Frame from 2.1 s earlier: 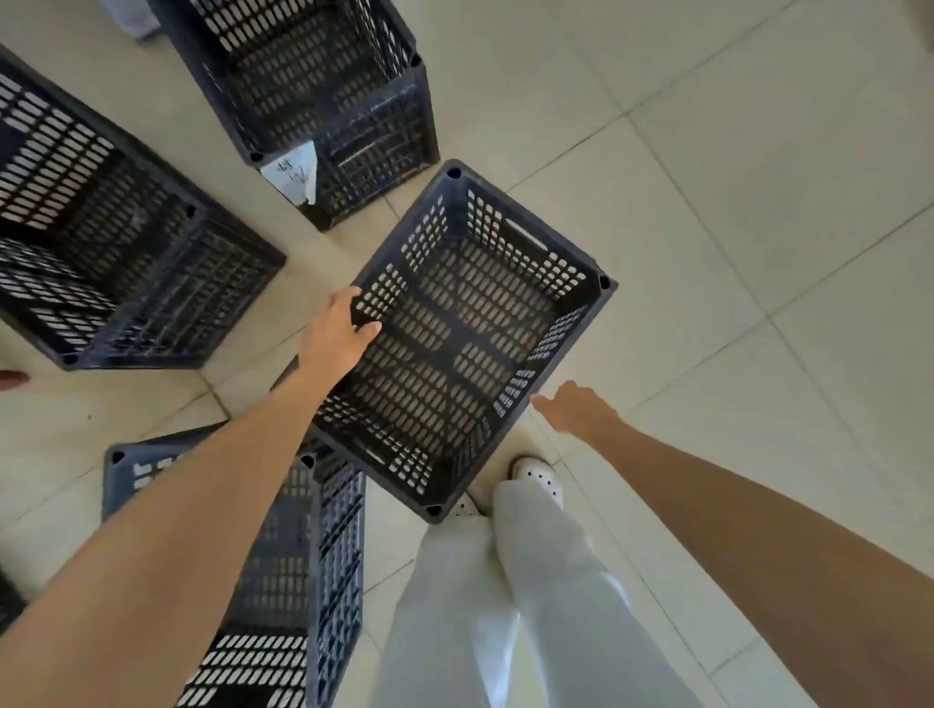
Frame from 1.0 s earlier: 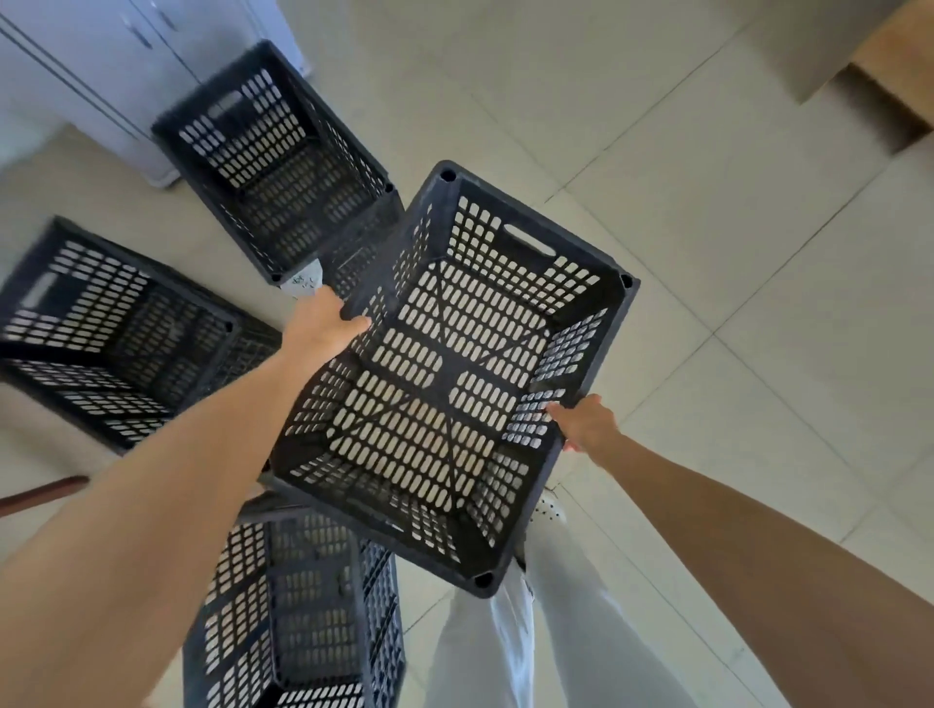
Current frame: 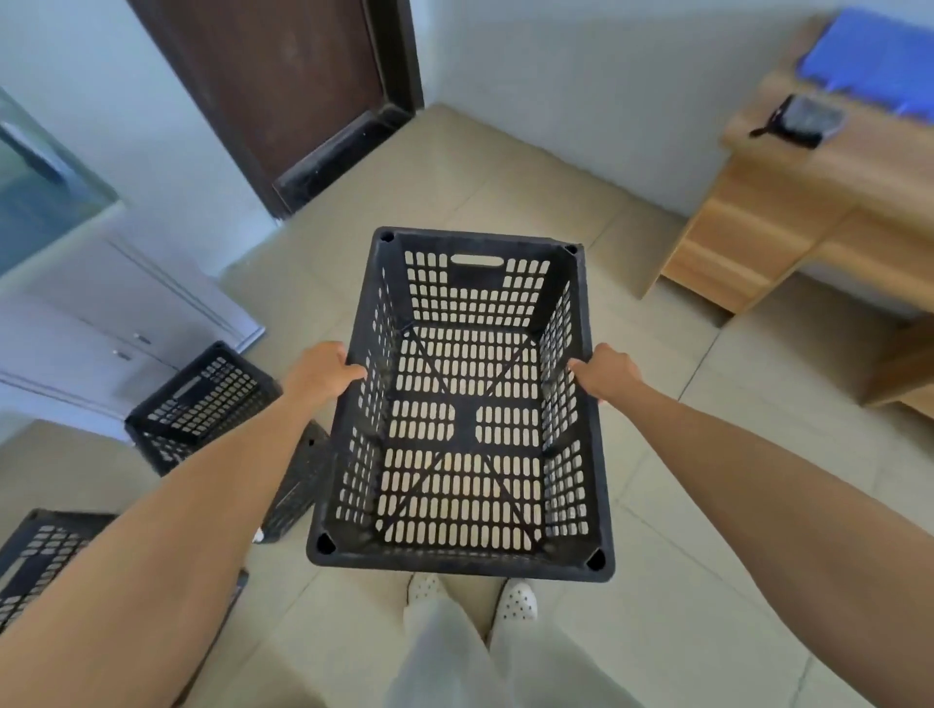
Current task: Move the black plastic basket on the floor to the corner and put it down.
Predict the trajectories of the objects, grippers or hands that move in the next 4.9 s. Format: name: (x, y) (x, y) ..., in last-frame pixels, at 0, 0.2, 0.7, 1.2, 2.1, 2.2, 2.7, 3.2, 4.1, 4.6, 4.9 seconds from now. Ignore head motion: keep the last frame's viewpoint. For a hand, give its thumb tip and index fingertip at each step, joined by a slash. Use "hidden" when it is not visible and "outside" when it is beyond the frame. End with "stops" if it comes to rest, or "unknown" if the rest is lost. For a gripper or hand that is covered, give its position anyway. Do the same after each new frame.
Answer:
black plastic basket: (464, 409) (488, 350) (515, 221) (534, 145) (510, 127) (512, 130) (522, 162) (526, 180) (529, 150) stops
left hand: (363, 371)/(346, 376) (397, 290)/(384, 292) (448, 123)/(433, 126) (491, 42)/(474, 50) (465, 64)/(459, 72) (470, 74)/(463, 81) (488, 125)/(482, 130) (503, 147)/(502, 149) (506, 95)/(505, 99) (468, 9)/(461, 3) outside
right hand: (572, 358)/(592, 364) (600, 289)/(616, 298) (616, 124)/(626, 139) (617, 27)/(626, 53) (559, 23)/(563, 26) (558, 27)/(561, 31) (550, 68)/(552, 71) (553, 95)/(555, 99) (544, 64)/(539, 65) outside outside

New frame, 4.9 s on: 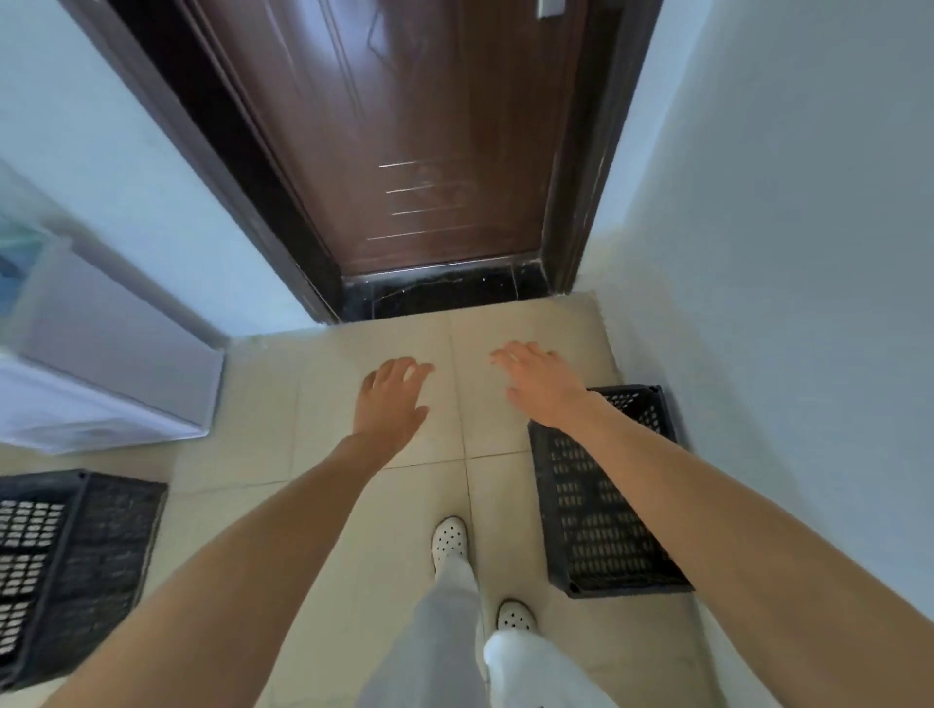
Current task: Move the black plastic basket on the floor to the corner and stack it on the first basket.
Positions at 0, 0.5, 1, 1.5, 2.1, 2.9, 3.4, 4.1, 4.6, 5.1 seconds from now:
left hand: (426, 404)/(430, 364) (54, 624)/(24, 580) outside outside outside outside outside outside outside outside
right hand: (514, 382)/(494, 352) (148, 509)/(112, 494) outside outside outside outside outside outside outside outside

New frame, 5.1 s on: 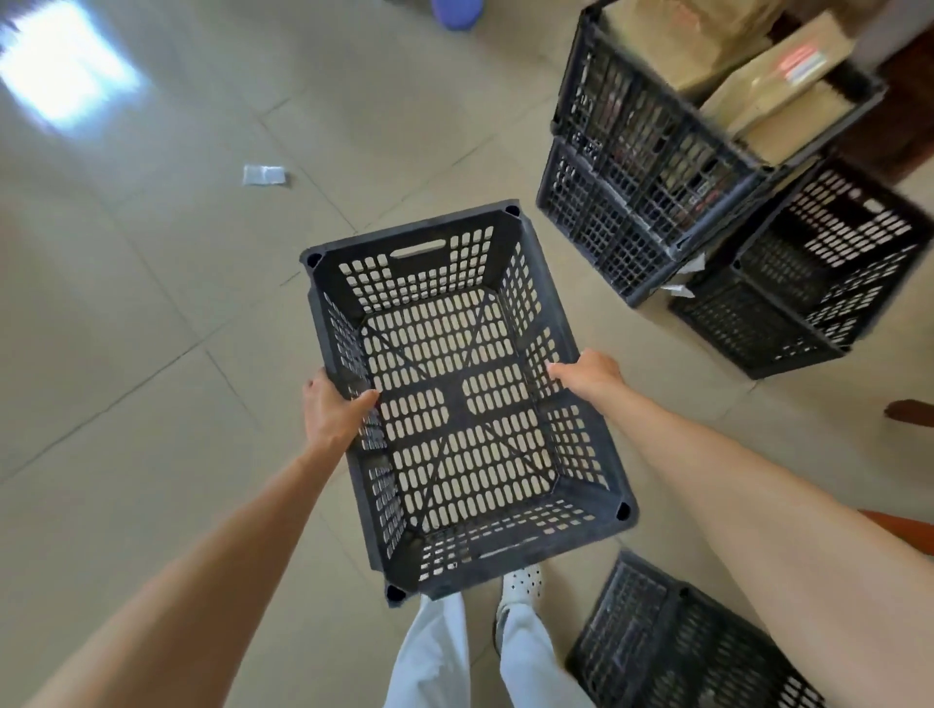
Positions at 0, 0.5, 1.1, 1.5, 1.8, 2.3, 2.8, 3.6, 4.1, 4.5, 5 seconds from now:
black plastic basket with chipped rim: (463, 401) (286, 463) outside outside outside outside outside outside outside outside outside
left hand: (377, 391)/(337, 374) (56, 572)/outside outside outside unknown
right hand: (547, 363)/(572, 364) (356, 373)/(371, 374) outside outside outside unknown

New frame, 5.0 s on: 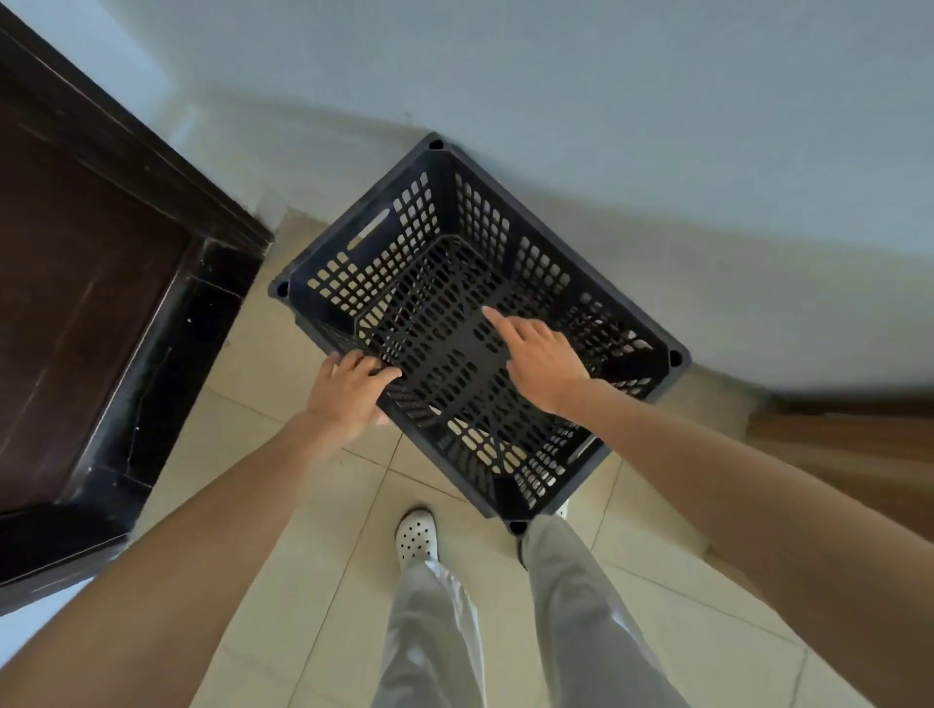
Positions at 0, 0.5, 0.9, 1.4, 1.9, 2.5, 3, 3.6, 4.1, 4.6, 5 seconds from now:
black plastic basket with chipped rim: (470, 339) (469, 341) (483, 340) (523, 326) (518, 330) (493, 339) (494, 338) (496, 335) (505, 327) (499, 321) (505, 334)
left hand: (389, 415)/(401, 364) (372, 416)/(404, 375) (377, 398)/(433, 369) (454, 422)/(474, 386) (360, 381)/(442, 362) (345, 389)/(423, 366) (474, 443)/(514, 408) (449, 423)/(480, 422) (459, 417)/(487, 415) (453, 414)/(469, 406) (499, 456)/(511, 424)
right hand: (511, 360)/(494, 304) (453, 493)/(439, 421) (495, 497)/(472, 420) (591, 477)/(561, 419) (566, 463)/(561, 403) (552, 469)/(540, 401) (542, 465)/(541, 427) (558, 467)/(544, 443) (560, 458)/(548, 432) (544, 453)/(528, 429) (530, 453)/(543, 411)

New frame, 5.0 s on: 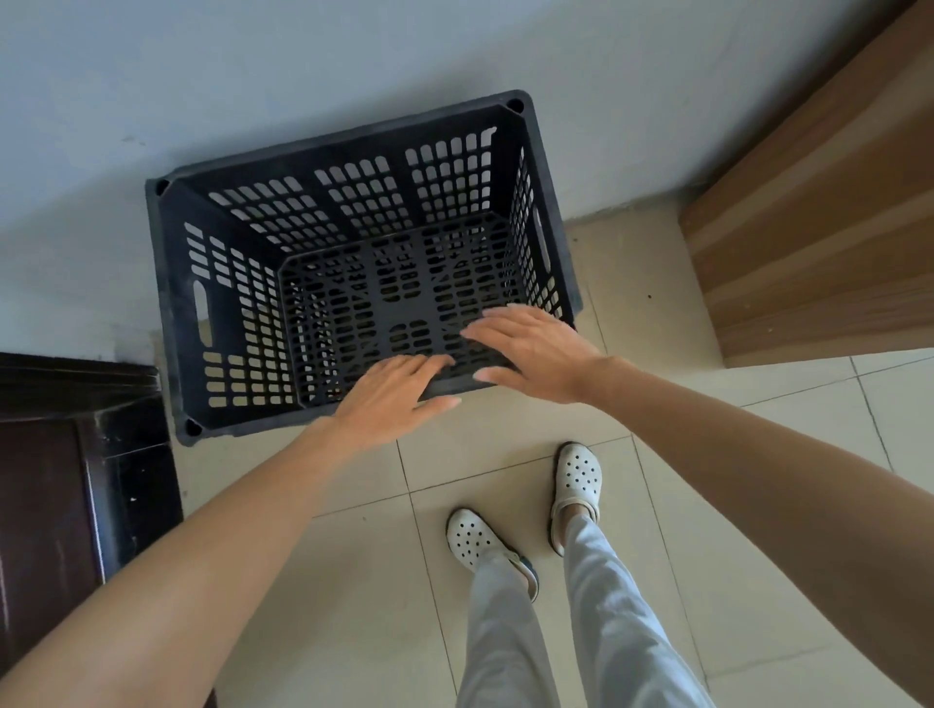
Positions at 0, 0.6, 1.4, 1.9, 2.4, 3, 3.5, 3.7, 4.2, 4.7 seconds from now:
left hand: (455, 395)/(450, 360) (522, 328)/(509, 330) (455, 178)/(468, 88) (437, 182)/(454, 99) (223, 299)/(181, 233) (227, 322)/(154, 263) (224, 302)/(154, 250) (230, 346)/(173, 290) (274, 392)/(252, 347) (322, 469)/(340, 424)
right hand: (478, 369)/(466, 324) (543, 282)/(577, 220) (517, 184)/(525, 110) (526, 176)/(520, 103) (284, 235)/(249, 182) (263, 254)/(198, 190) (254, 286)/(211, 226) (275, 382)/(287, 336) (282, 418)/(302, 369) (479, 495)/(476, 456)

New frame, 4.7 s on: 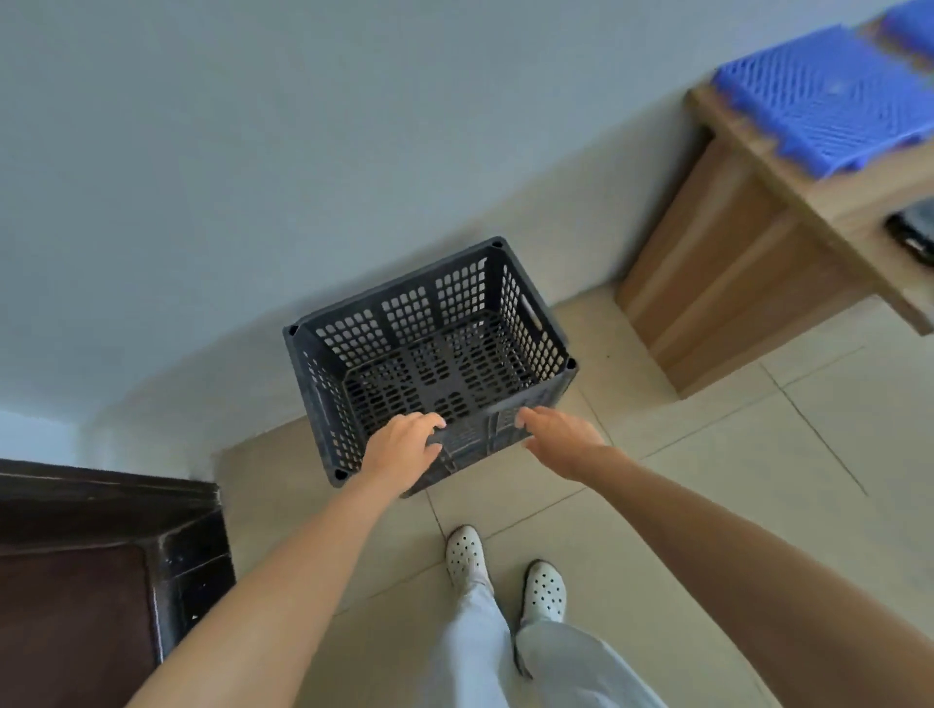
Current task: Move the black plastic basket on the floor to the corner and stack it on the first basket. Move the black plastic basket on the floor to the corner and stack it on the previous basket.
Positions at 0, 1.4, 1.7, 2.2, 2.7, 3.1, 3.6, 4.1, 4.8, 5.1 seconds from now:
left hand: (439, 439)/(442, 418) outside outside outside outside outside outside outside unknown
right hand: (527, 437)/(520, 422) outside outside outside outside outside outside outside outside unknown

